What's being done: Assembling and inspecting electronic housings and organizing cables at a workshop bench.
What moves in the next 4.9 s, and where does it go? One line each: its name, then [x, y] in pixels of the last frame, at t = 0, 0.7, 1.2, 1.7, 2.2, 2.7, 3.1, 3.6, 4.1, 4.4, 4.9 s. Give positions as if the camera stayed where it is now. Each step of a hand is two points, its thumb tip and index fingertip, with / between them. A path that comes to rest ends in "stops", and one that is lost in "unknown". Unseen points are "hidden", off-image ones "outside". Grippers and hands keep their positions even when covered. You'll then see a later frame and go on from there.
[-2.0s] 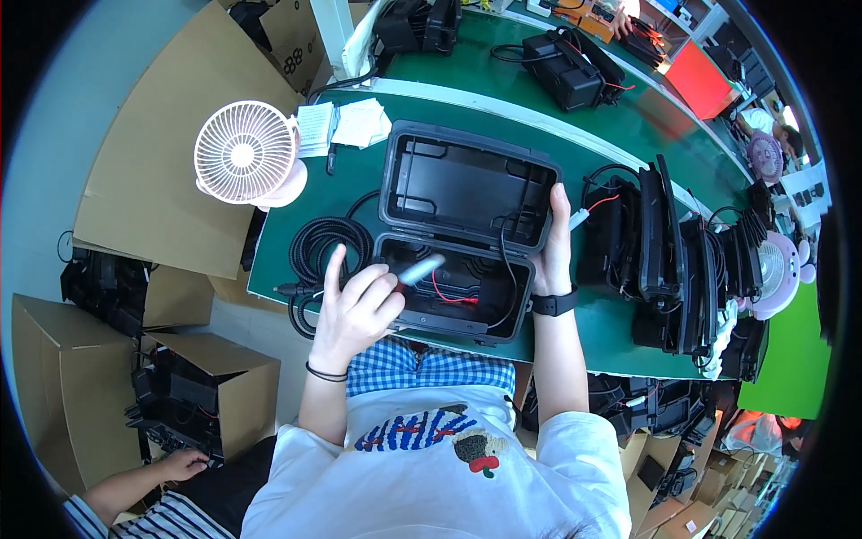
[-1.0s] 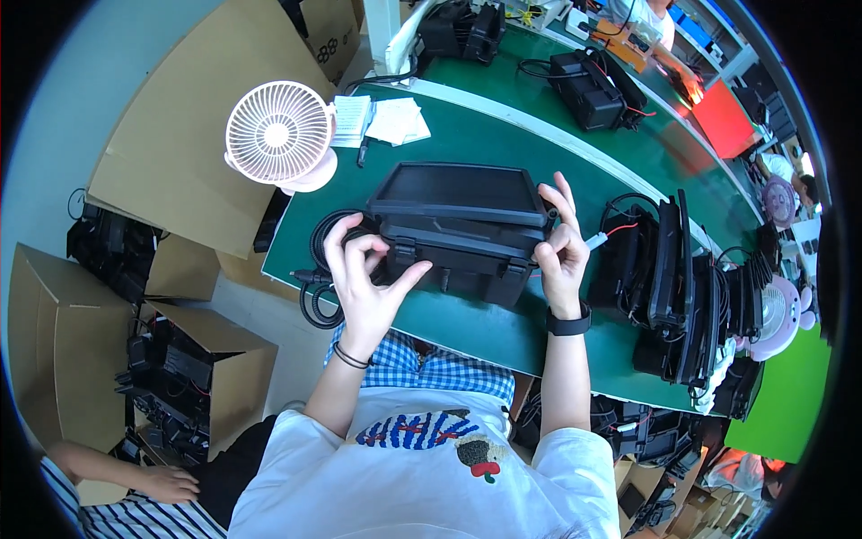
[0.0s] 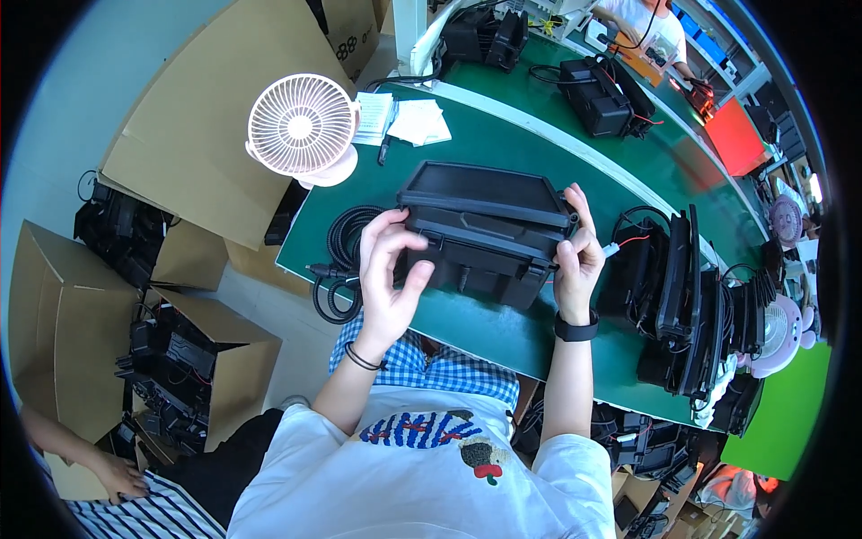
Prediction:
black plastic case with solar panel lid: [482, 232] [483, 217] [482, 214] [483, 217] [483, 216] [476, 212] [472, 232] [477, 234] [505, 244] [491, 246] [530, 243]
left hand: [432, 261]/[420, 243] [435, 208]/[403, 170] [435, 214]/[391, 174] [438, 227]/[398, 173] [440, 225]/[397, 174] [434, 266]/[373, 199] [439, 283]/[375, 225] [449, 312]/[377, 236] [487, 314]/[437, 243] [479, 304]/[402, 210] [494, 329]/[429, 283]
right hand: [556, 242]/[563, 259] [573, 220]/[546, 227] [552, 230]/[547, 219] [548, 224]/[572, 190] [539, 228]/[555, 190] [565, 237]/[577, 187] [578, 237]/[561, 213] [566, 231]/[563, 211] [610, 255]/[613, 228] [488, 310]/[511, 254] [648, 259]/[637, 217]

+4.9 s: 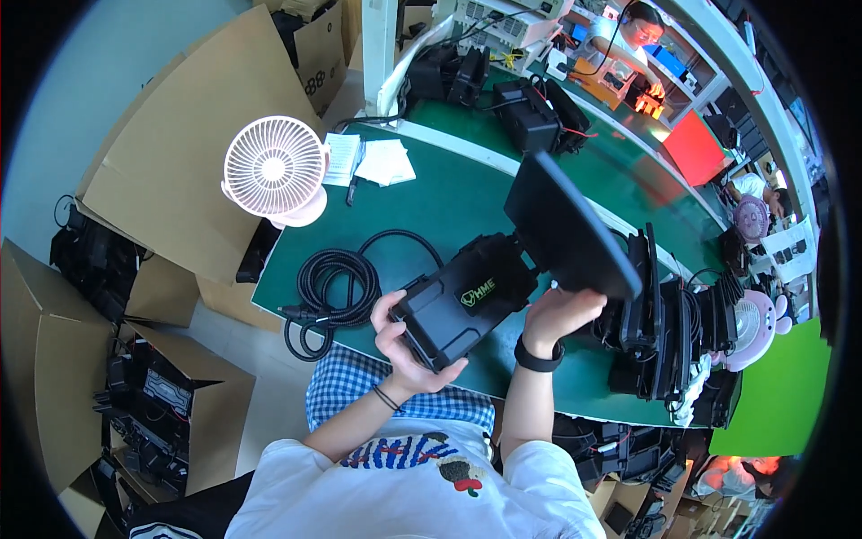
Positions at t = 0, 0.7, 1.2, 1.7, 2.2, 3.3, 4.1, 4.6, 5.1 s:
black plastic case with solar panel lid: [492, 276] [458, 298] [447, 296] [401, 326] [394, 343] [479, 261] stops
coiled black cable: [334, 290] [334, 290] [334, 290] [334, 290] [334, 290] [329, 294] [315, 313] [332, 307] [331, 312]
left hand: [463, 358]/[399, 319] [443, 376]/[360, 304] [445, 394]/[373, 323] [305, 280]/[362, 250] [303, 290]/[350, 264] [301, 336]/[301, 330] [306, 310]/[271, 277] [351, 341]/[356, 315] [347, 339]/[346, 318]
right hand: [605, 281]/[592, 242] [535, 353]/[510, 287] [564, 234]/[544, 215] [418, 435]/[455, 380] [409, 431]/[430, 413] [382, 382]/[353, 366] [362, 355]/[346, 315] [363, 353]/[369, 312] [365, 343]/[367, 319]

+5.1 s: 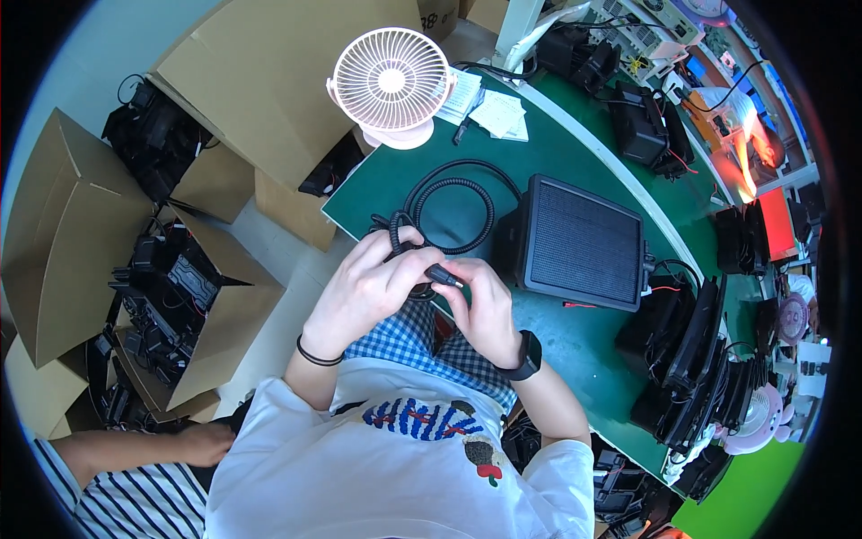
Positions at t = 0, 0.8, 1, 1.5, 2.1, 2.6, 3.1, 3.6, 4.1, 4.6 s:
black plastic case with solar panel lid: [574, 244] [574, 244] [574, 244] [574, 244] [586, 251] [571, 243] [509, 234] [294, 326] [165, 334] [76, 438]
coiled black cable: [420, 243] [426, 242] [435, 240] [460, 237] [453, 265] [721, 320] [463, 286] [246, 381] [174, 415] hidden
left hand: [421, 277]/[434, 254] [426, 287]/[424, 280] [428, 292]/[427, 283] [429, 283]/[421, 284] [367, 231]/[321, 248] [583, 292]/[577, 244] [442, 312]/[469, 271] [365, 364]/[373, 336] [217, 406]/[191, 355] [269, 334]/[230, 294]
right hand: [436, 287]/[449, 262] [431, 291]/[453, 271] [430, 295]/[455, 284] [450, 264]/[459, 306] [654, 248]/[649, 246] [641, 237]/[619, 211] [605, 237]/[583, 232] [395, 365]/[413, 304] [353, 313]/[329, 285] [597, 163]/[607, 153]

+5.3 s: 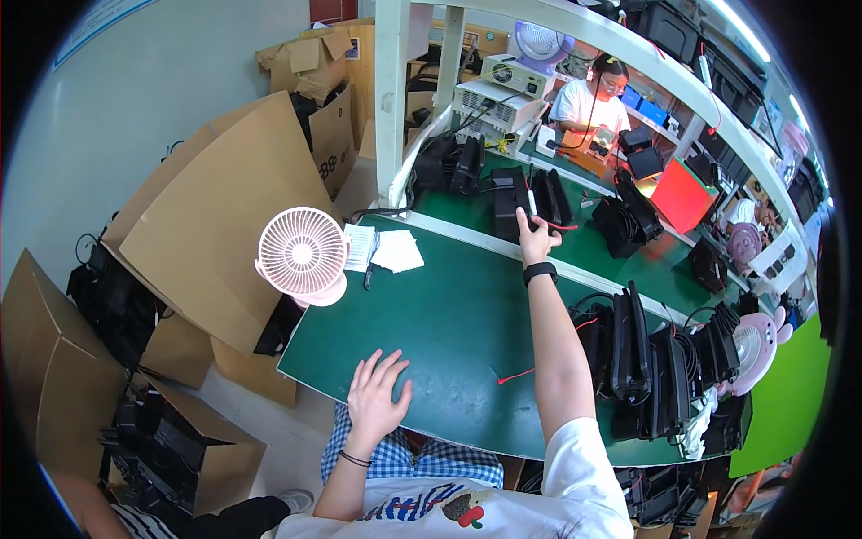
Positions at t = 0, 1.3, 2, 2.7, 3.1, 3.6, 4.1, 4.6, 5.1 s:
black plastic case with solar panel lid: [528, 203] [531, 213] [460, 354] [467, 369] [472, 367] [469, 363] [486, 367] [492, 352] [504, 359]
coiled black cable: hidden [534, 197] [433, 356] [420, 385] [423, 378] [441, 389] [461, 406] [431, 401] [338, 372]
left hand: [408, 382]/[405, 364] [409, 382]/[406, 365] [430, 401]/[416, 375] [472, 420]/[462, 417] [481, 419]/[473, 400] [348, 380]/[351, 373] [426, 432]/[421, 412] [331, 409]/[309, 408] [271, 379]/[259, 370]
right hand: [519, 210]/[534, 217] [546, 218]/[585, 229] [514, 360]/[526, 299] [542, 394]/[536, 326] [527, 386]/[535, 330] [526, 370]/[554, 300] [546, 368]/[585, 313] [577, 347]/[598, 302] [601, 339]/[609, 299]

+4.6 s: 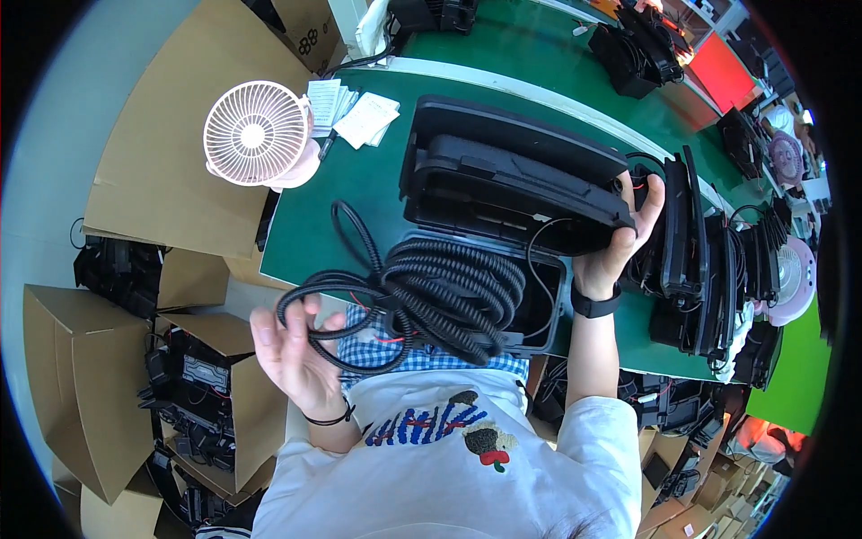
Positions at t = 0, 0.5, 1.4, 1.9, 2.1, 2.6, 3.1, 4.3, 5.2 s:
black plastic case with solar panel lid: [505, 222] [523, 231] [503, 233] [504, 231] [506, 227] [503, 232] [497, 222] [476, 230] [471, 231]
coiled black cable: [424, 296] [322, 263] [323, 251] stops
left hand: [296, 326]/[271, 330] [247, 293]/[232, 287] [416, 353]/[426, 347] [462, 317]/[470, 297] [462, 285]/[478, 266] [490, 343]/[481, 292] [456, 319]/[442, 280] [421, 269]/[418, 258] [417, 244]/[391, 229]
right hand: [624, 229]/[648, 166] [656, 221]/[660, 165] [601, 163]/[594, 153] [602, 167]/[596, 158] [602, 165]/[598, 158] [605, 174]/[599, 161] [570, 215]/[591, 187] [547, 210]/[552, 225] [552, 220]/[551, 234]

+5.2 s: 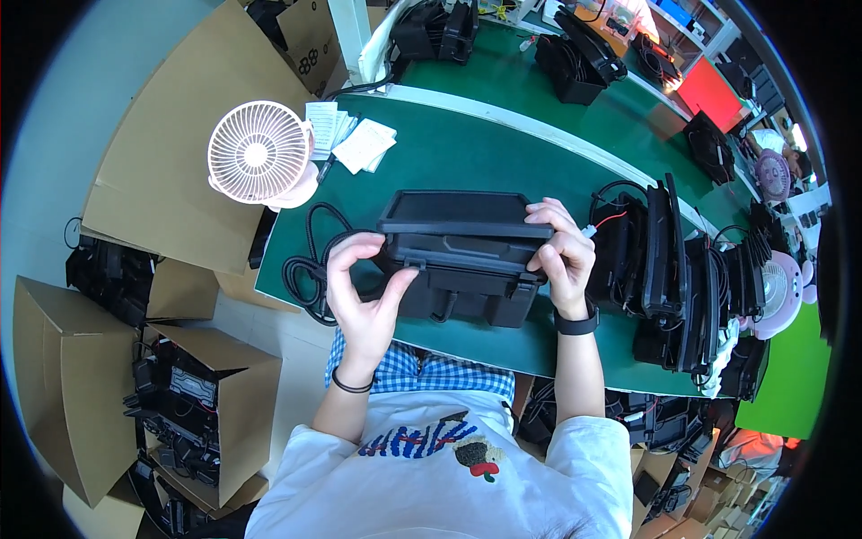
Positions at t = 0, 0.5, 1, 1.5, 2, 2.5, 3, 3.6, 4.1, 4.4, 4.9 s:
black plastic case with solar panel lid: [462, 256] [462, 256] [462, 254] [465, 234] [464, 235] [463, 235] [464, 238] [460, 228] [463, 228] stops
left hand: [411, 267]/[387, 252] [420, 270]/[405, 265] [421, 278]/[372, 226] [417, 235]/[378, 180] [419, 236]/[374, 184] [416, 237]/[371, 186] [419, 238]/[370, 188] [407, 238]/[365, 186] [413, 247]/[368, 189] [412, 250]/[364, 192] [422, 250]/[373, 191]
right hand: [539, 246]/[538, 260] [537, 244]/[537, 260] [535, 234]/[535, 250] [571, 209]/[557, 222] [550, 222]/[532, 241] [558, 212]/[540, 231] [559, 218]/[537, 226] [513, 230]/[536, 172] [512, 235]/[538, 170] [510, 245]/[541, 169] [511, 246]/[545, 167]

